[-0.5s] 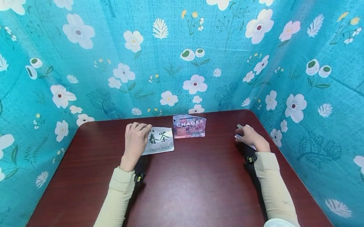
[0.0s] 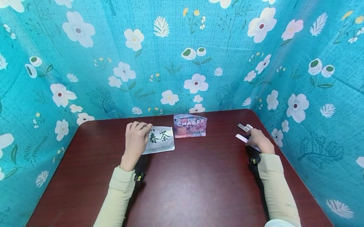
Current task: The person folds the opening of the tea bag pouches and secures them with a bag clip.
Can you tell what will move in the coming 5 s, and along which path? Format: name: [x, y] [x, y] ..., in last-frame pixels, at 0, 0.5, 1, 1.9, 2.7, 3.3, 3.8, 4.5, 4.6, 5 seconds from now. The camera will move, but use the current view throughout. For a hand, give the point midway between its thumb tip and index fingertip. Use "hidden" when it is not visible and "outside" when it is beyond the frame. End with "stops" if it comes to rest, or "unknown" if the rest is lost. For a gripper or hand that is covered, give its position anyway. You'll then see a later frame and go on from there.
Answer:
long lilac bag clip: [250, 141] [249, 142] [249, 142] [238, 139] [223, 137] [208, 139] [195, 137] [183, 133] [181, 133] [179, 131]
right hand: [250, 140] [254, 141] [253, 139] [242, 134] [228, 132] [214, 136] [201, 133] [191, 131] [190, 130] [188, 128]

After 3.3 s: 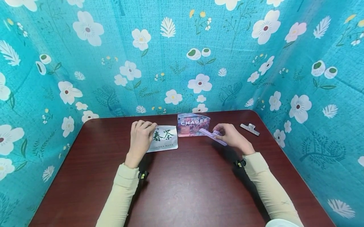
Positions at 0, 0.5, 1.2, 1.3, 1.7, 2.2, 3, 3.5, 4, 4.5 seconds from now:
long lilac bag clip: [214, 136] [201, 134] [190, 130] [189, 129] [187, 128] [186, 126] [182, 127] [178, 127] [174, 126] [174, 125]
right hand: [217, 135] [205, 132] [195, 130] [194, 129] [192, 127] [191, 125] [187, 126] [183, 126] [178, 126] [178, 126]

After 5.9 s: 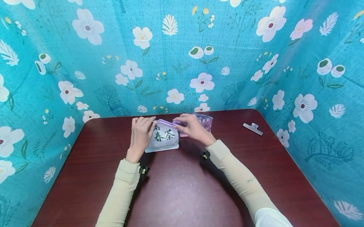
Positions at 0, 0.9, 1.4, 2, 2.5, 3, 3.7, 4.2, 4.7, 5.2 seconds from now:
white tea pouch with green characters: [162, 137] [161, 136] [161, 136] [161, 136] [162, 136] [162, 135] [161, 136] [161, 136] [160, 134] [160, 125]
long lilac bag clip: [172, 124] [169, 123] [169, 123] [166, 122] [164, 121] [163, 120] [161, 121] [158, 121] [157, 121] [157, 112]
left hand: [159, 120] [157, 119] [155, 120] [155, 119] [154, 119] [153, 118] [153, 121] [153, 121] [152, 120] [152, 112]
right hand: [176, 124] [173, 123] [173, 123] [170, 122] [167, 121] [167, 120] [162, 119] [157, 120] [157, 119] [157, 111]

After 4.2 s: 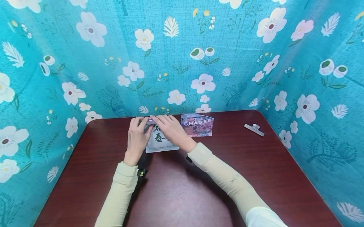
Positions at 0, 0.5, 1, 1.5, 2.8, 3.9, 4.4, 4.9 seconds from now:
white tea pouch with green characters: [162, 136] [162, 135] [161, 126] stops
long lilac bag clip: [159, 122] [158, 121] [158, 113] [159, 112] [166, 112] stops
left hand: [154, 121] [153, 120] [153, 112] [154, 111] [187, 113] [197, 118] stops
right hand: [158, 120] [159, 120] [158, 112] [159, 110] [193, 111] [205, 117] [206, 117] [210, 118]

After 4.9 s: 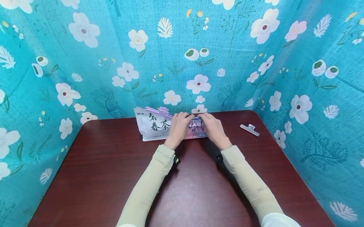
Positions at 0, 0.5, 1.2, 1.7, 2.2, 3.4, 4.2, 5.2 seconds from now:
pink and blue CHAGEE pouch: [193, 127] [193, 133] [191, 138] stops
left hand: [194, 119] [192, 122] [190, 127] [188, 130] [188, 130] [196, 128] [198, 128] [203, 128]
right hand: [205, 118] [203, 124] [199, 129] [197, 131] [200, 132] [202, 130] [204, 129] [207, 130]

